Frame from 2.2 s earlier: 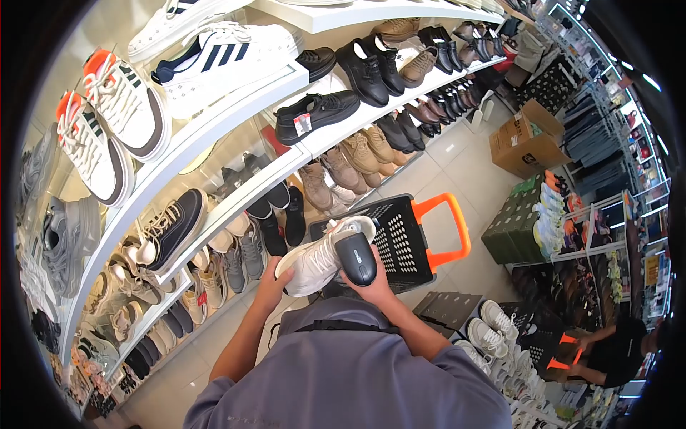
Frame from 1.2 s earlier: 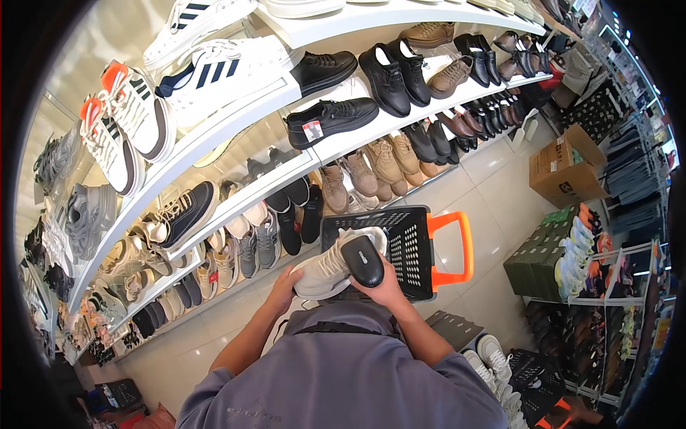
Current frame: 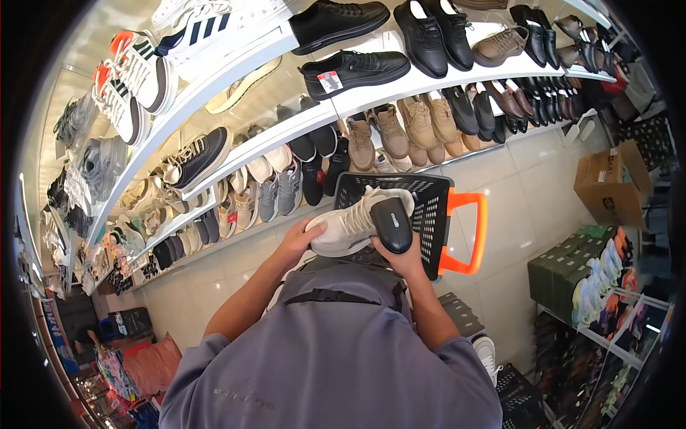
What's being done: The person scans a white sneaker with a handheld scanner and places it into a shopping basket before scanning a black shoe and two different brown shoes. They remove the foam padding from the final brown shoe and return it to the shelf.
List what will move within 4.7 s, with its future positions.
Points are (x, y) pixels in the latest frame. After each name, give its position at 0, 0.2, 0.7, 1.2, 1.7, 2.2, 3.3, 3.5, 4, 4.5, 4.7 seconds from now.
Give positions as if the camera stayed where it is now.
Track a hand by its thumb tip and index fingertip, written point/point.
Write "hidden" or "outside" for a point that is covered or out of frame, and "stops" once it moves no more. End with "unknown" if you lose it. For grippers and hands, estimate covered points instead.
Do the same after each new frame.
black handheld barcode scanner: (391, 224) (396, 222) (360, 218) (333, 210) (358, 231) (358, 232) (290, 208) (253, 193) (225, 190) (253, 187) (301, 194)
white sneaker with navy heel: (349, 226) (355, 225) (323, 214) (301, 201) (315, 198) (315, 200) (254, 191) (232, 188) (223, 175) (228, 150) (239, 119)
white sneaker with navy heel: (242, 88) (242, 88) hidden hidden hidden (268, 114) (260, 113) stops
left hand: (322, 224)/(327, 221) (326, 221)/(332, 221) (260, 145)/(258, 139) (226, 83)/(222, 75) (237, 83)/(235, 74) (255, 125)/(252, 111) (258, 161)/(275, 153) (229, 164)/(258, 150) (216, 144)/(243, 143) (197, 141)/(211, 138) (197, 133)/(206, 133)
right hand: (376, 242)/(385, 225) (379, 239)/(386, 226) (342, 230)/(350, 223) (314, 217)/(326, 211) (329, 230)/(340, 216) (332, 231)/(340, 214) (273, 209)/(279, 189) (239, 205)/(251, 182) (224, 203)/(221, 173) (244, 200)/(248, 169) (280, 207)/(291, 186)

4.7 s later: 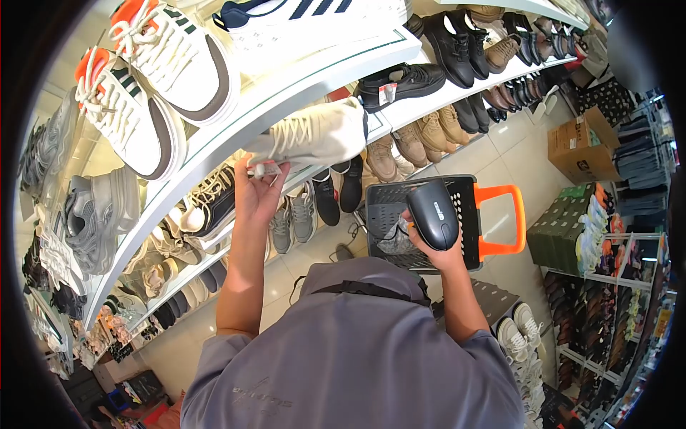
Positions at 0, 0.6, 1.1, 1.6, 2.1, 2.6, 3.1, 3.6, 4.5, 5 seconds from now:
black handheld barcode scanner: (433, 214) (436, 227) (422, 228) (415, 235) (403, 270) (431, 259) (439, 247) (433, 228) (434, 232) (428, 203)
white sneaker with navy heel: (309, 136) hidden hidden (340, 149) (385, 198) (427, 201) (441, 192) (431, 195) (425, 201) (411, 176)
white sneaker with navy heel: (329, 128) (329, 128) (329, 128) (329, 128) (329, 128) (329, 128) (329, 128) (329, 128) (324, 131) (317, 145)
left hand: (247, 156)/(258, 156) (253, 104)/(260, 98) (254, 107)/(263, 101) (291, 167)/(303, 161) (365, 195)/(348, 187) (421, 208)/(387, 190) (437, 202)/(398, 186) (428, 203)/(400, 185) (331, 106)/(324, 100) (274, 118)/(274, 126)
right hand: (410, 233)/(414, 209) (415, 240)/(418, 226) (407, 245)/(414, 224) (406, 246)/(409, 223) (410, 271)/(408, 248) (437, 267)/(437, 247) (436, 268)/(436, 242) (428, 252)/(434, 222) (425, 255)/(431, 232) (420, 224)/(421, 209)

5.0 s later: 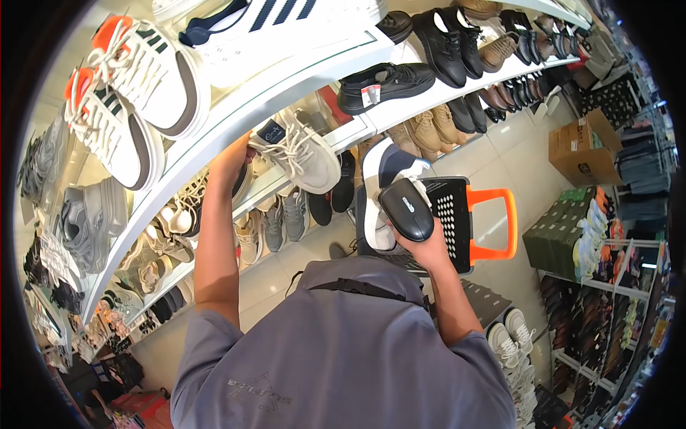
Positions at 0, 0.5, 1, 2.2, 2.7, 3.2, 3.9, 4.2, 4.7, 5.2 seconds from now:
black handheld barcode scanner: (406, 209) (323, 128) (302, 119) (337, 119) (325, 140) (321, 148) (351, 186) (352, 192) (344, 196) (351, 197)
white sneaker with navy heel: (386, 182) (322, 146) hidden (314, 126) (311, 120) stops
white sneaker with navy heel: (295, 150) (277, 149) (269, 154) (281, 146) (275, 148) (272, 147) (267, 137) stops
left hand: (252, 124)/(253, 132) (236, 136)/(238, 135) (237, 132)/(233, 125) (237, 126)/(244, 121) (236, 116)/(237, 112) (231, 113)/(234, 109) (237, 127)/(236, 118) (240, 128)/(238, 123) (240, 131)/(238, 131) (246, 133)/(243, 130)
right hand: (397, 230)/(398, 215) (324, 158)/(322, 133) (286, 129)/(291, 110) (337, 144)/(341, 115) (327, 165)/(329, 133) (325, 171)/(326, 139) (350, 207)/(360, 168) (351, 213)/(362, 178) (343, 218)/(350, 188) (350, 219)/(356, 189)

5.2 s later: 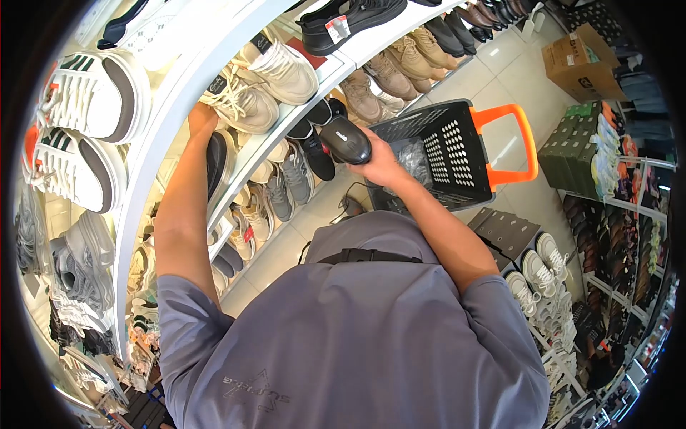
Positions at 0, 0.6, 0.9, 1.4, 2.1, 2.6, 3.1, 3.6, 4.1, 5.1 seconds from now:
black handheld barcode scanner: (345, 140) (354, 139) (400, 152) (483, 143) (547, 130) (554, 123) (564, 90) (568, 79) (565, 78) (553, 48)
black shopping basket with orange handle: (429, 157) (429, 157) (429, 157) (429, 157) (449, 153) (463, 147) (481, 131) (495, 123) (492, 123) (489, 98)
left hand: (217, 110)/(213, 108) (213, 111)/(211, 111) (209, 123)/(206, 115) (369, 196)/(366, 189) (365, 215)/(361, 215) (342, 196)/(342, 198) (403, 206)/(401, 208) (425, 209)/(419, 211) (417, 200)/(414, 203) (436, 159)/(433, 163)
right hand: (350, 165)/(349, 131) (358, 162)/(358, 133) (397, 175)/(399, 162) (474, 158)/(477, 157) (536, 137)/(547, 139) (547, 135)/(552, 132) (559, 101)/(557, 95) (564, 90)/(562, 82) (562, 88)/(560, 81) (552, 58)/(551, 49)

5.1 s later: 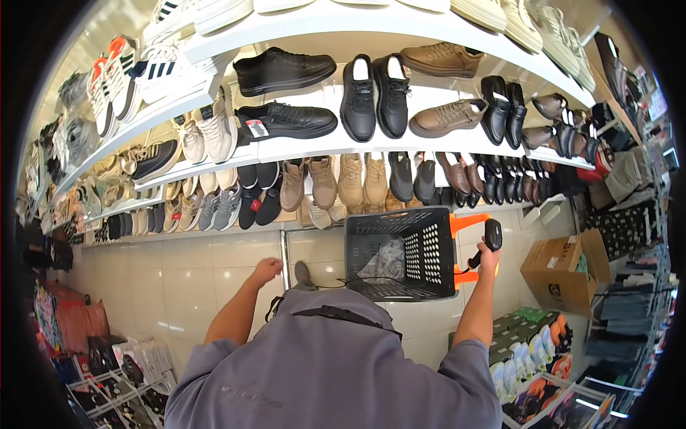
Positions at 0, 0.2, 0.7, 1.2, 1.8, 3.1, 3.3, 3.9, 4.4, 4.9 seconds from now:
black handheld barcode scanner: (492, 235) (490, 235) (393, 284) (380, 291) (363, 251) (395, 250) (397, 252) (397, 240) (409, 243) (404, 247)
black sneaker with red and white tag: (285, 121) (285, 121) (285, 121) (274, 126) (266, 191) (327, 265) (333, 219) (352, 217) (376, 228) (372, 259)
left hand: (281, 263)/(281, 265) (271, 216)/(274, 218) (257, 110)/(276, 134) (268, 138)/(281, 142) (245, 188)/(244, 178) (300, 234)/(307, 226) (302, 216)/(301, 215) (325, 207)/(317, 230) (356, 258)/(354, 238) (367, 250)/(351, 248)
right hand: (480, 245)/(490, 236) (476, 246)/(497, 236) (387, 294)/(396, 290) (377, 304)/(382, 300) (358, 267)/(364, 258) (380, 269)/(388, 250) (376, 260)/(383, 249) (397, 268)/(379, 236) (405, 265)/(384, 239) (401, 256)/(389, 252)

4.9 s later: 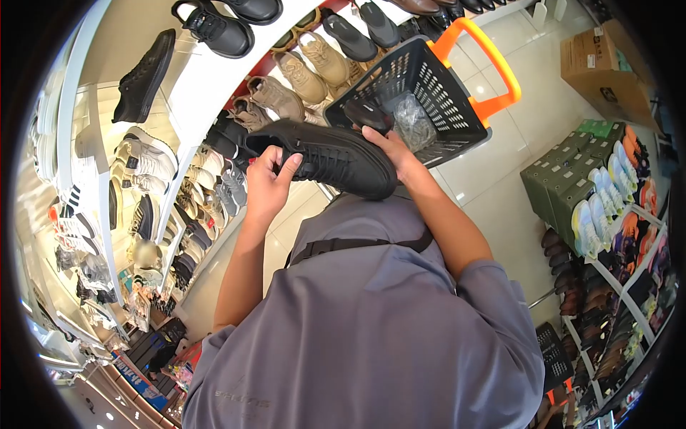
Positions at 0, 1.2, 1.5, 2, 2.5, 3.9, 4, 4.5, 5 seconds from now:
black handheld barcode scanner: (367, 115) (376, 178) (363, 185) (368, 181) (363, 184) (427, 160) (432, 158) (388, 169) (365, 173)
black sneaker with red and white tag: (325, 159) (379, 143) (380, 135) (390, 138) (384, 141) (373, 142) (373, 142) (373, 142) hidden
left hand: (299, 157)/(283, 169) (374, 136)/(367, 135) (374, 132)/(369, 131) (383, 132)/(380, 132) (375, 141)/(373, 142) (312, 176)/(313, 178) (297, 159)/(302, 160) (130, 110)/(149, 102) (130, 95)/(143, 89)
right hand: (367, 128)/(357, 131) (375, 191)/(379, 185) (364, 197)/(367, 189) (368, 191)/(372, 184) (366, 192)/(368, 183) (425, 179)/(427, 176) (430, 178)/(432, 176) (386, 187)/(397, 181) (363, 188)/(374, 181)

